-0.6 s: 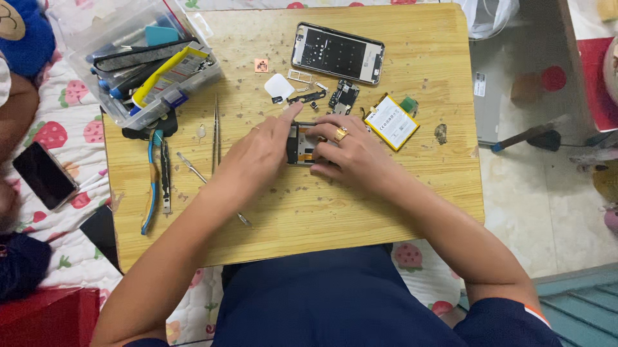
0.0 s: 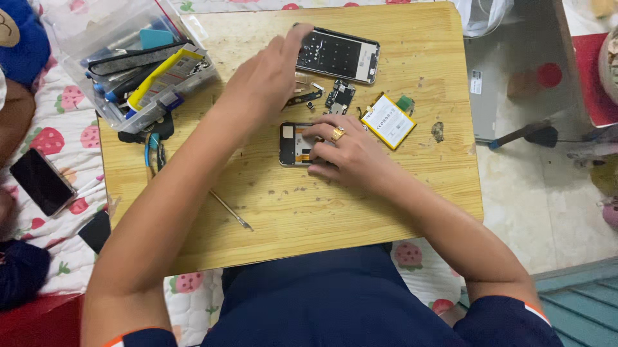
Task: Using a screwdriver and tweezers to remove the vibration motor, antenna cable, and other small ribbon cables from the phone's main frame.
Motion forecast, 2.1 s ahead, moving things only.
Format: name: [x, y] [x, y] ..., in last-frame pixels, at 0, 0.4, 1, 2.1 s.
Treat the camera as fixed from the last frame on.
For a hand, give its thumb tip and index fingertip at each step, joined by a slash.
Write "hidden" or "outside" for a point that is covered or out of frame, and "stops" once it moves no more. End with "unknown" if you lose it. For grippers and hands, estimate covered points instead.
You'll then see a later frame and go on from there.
small brownish metal screwdriver: hidden [303, 22] [294, 111] [306, 124]
left hand: [274, 74]/[307, 30] [295, 39]/[307, 8] [279, 93]/[285, 83] [314, 133]/[314, 122]
right hand: [306, 164]/[321, 158] [305, 163]/[317, 156] [302, 162]/[313, 134] [326, 138]/[320, 125]

